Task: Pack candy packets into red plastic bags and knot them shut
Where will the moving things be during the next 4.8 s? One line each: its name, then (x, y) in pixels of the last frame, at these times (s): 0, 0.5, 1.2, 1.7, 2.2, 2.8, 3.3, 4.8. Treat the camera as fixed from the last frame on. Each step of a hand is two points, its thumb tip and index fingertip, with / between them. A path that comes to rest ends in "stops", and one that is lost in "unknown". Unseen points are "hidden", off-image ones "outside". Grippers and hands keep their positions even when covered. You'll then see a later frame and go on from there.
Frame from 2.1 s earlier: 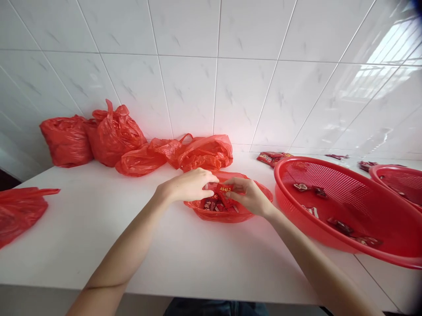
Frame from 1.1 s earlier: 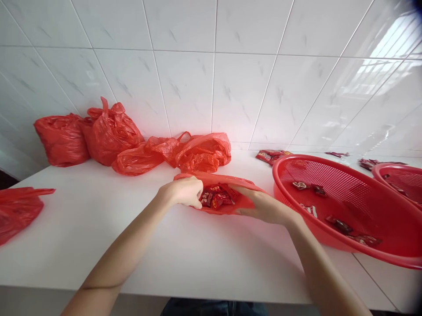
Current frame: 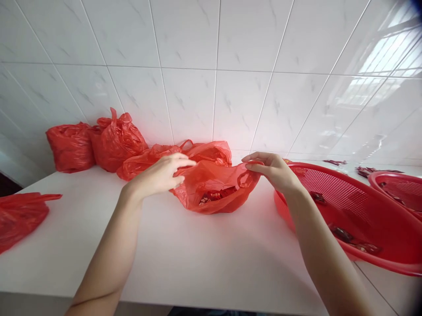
red plastic bag: (216, 187) (220, 193) (206, 180) (211, 203) (213, 199) (222, 197) (224, 195) (212, 192)
left hand: (185, 177)/(196, 166) (229, 176)/(228, 174) (197, 152)/(195, 134) (206, 176)/(217, 167) (211, 165)/(215, 152) (215, 187)/(222, 186) (221, 160)/(229, 164) (202, 161)/(200, 166)
right hand: (247, 165)/(244, 162) (231, 157)/(228, 156) (232, 151)/(221, 160) (210, 178)/(212, 182) (211, 166)/(221, 188) (221, 161)/(218, 172) (223, 161)/(225, 168) (223, 193)/(231, 202)

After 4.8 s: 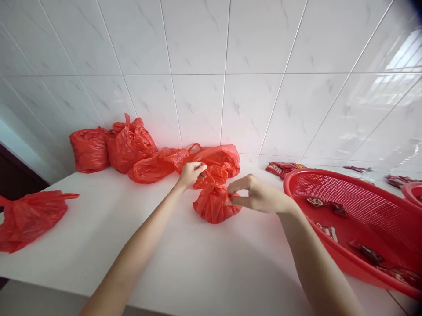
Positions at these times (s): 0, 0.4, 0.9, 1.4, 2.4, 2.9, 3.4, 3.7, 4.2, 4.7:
red plastic bag: (216, 200) (217, 194) (186, 201) (147, 195) (87, 186) stops
red plastic bag: (218, 161) (218, 161) (218, 161) (218, 161) (217, 172) (218, 199) (231, 207) (240, 199) (229, 191) (222, 194)
left hand: (209, 166)/(206, 170) (228, 179)/(227, 161) (176, 181)/(171, 194) unknown
right hand: (229, 200)/(237, 211) (226, 170)/(229, 181) (227, 181)/(224, 176) (245, 165)/(241, 164) (230, 178)/(239, 144) (242, 172)/(237, 177) (246, 185)/(255, 191) (244, 190)/(256, 188) (253, 189)/(235, 190) (245, 208)/(238, 190)

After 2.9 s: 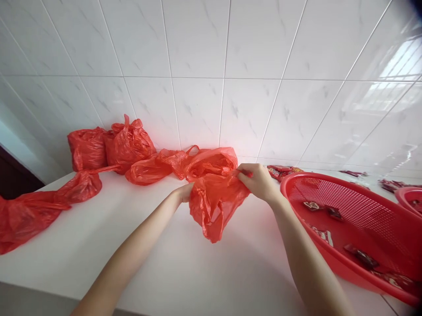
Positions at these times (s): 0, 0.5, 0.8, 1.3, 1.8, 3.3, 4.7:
red plastic bag: (216, 201) (228, 210) (238, 202) (226, 194) (220, 197) (226, 215) (231, 220)
left hand: (213, 183)/(214, 185) (229, 212)/(230, 223) (219, 193)/(225, 195) (200, 194)/(202, 183) (197, 194)/(198, 185) (205, 196)/(205, 191) (210, 198)/(208, 193)
right hand: (239, 175)/(235, 179) (243, 188)/(252, 194) (241, 193)/(253, 191) (250, 192)/(232, 192) (243, 211)/(236, 192) unknown

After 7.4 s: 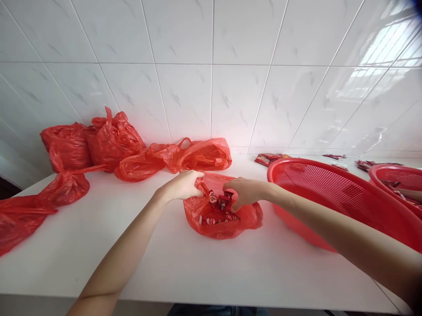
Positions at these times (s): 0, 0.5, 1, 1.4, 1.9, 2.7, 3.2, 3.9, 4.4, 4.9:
red plastic bag: (221, 211) (212, 188) (212, 192) (208, 192) (199, 181) (198, 189) (205, 185) (210, 196) (211, 194) (214, 194)
handful of candy packets: (220, 207) (207, 187) (207, 187) (207, 187) hidden hidden hidden hidden hidden hidden
left hand: (201, 196)/(206, 186) (192, 176)/(189, 165) (197, 200)/(189, 192) (185, 182)/(176, 182) unknown
right hand: (232, 209)/(223, 193) (249, 195)/(241, 186) (239, 180)/(242, 168) (240, 157)/(240, 158) (247, 132)/(245, 130) (202, 185)/(193, 167) (224, 151)/(226, 162) (207, 172)/(210, 177) (208, 162)/(215, 180) (222, 152)/(223, 163)

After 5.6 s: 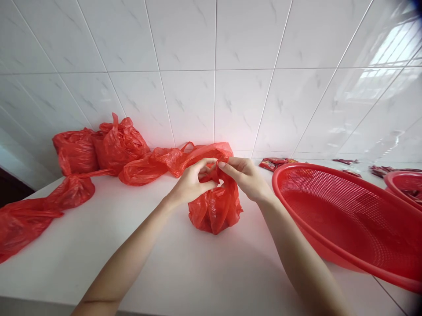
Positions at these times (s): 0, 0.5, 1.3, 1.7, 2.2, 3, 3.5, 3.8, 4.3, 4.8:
red plastic bag: (215, 204) (212, 203) (210, 201) (205, 193) (208, 192) (217, 188) (211, 196) (208, 197) (210, 196) (210, 193)
left hand: (219, 183)/(220, 163) (211, 174)/(217, 164) (198, 164)/(196, 158) (191, 167)/(187, 164) (196, 155)/(194, 154) (225, 177)/(227, 168) (212, 168)/(217, 172) (215, 166)/(218, 176) (220, 176)/(223, 183) unknown
right hand: (221, 162)/(222, 176) (219, 168)/(220, 175) (225, 180)/(224, 181) (231, 195)/(238, 199) (226, 161)/(226, 168) (213, 170)/(213, 172) (218, 181)/(219, 173) (208, 196)/(213, 193) (217, 169)/(221, 180) (213, 184)/(215, 193)

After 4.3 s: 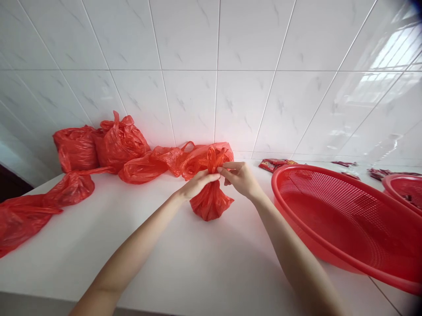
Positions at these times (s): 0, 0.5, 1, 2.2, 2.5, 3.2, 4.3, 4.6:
red plastic bag: (211, 195) (210, 191) (211, 191) (182, 196) (109, 193) (47, 201) (58, 196) (58, 196)
red plastic bag: (202, 158) (202, 158) (202, 158) (202, 158) (202, 158) (202, 158) (210, 170) (205, 171)
right hand: (218, 168)/(221, 180) (214, 183)/(215, 192) (218, 167)/(219, 175) (218, 170)/(215, 167) (232, 162)/(229, 161) (255, 154)/(252, 155) (238, 170)/(235, 172) (232, 179)/(231, 178)

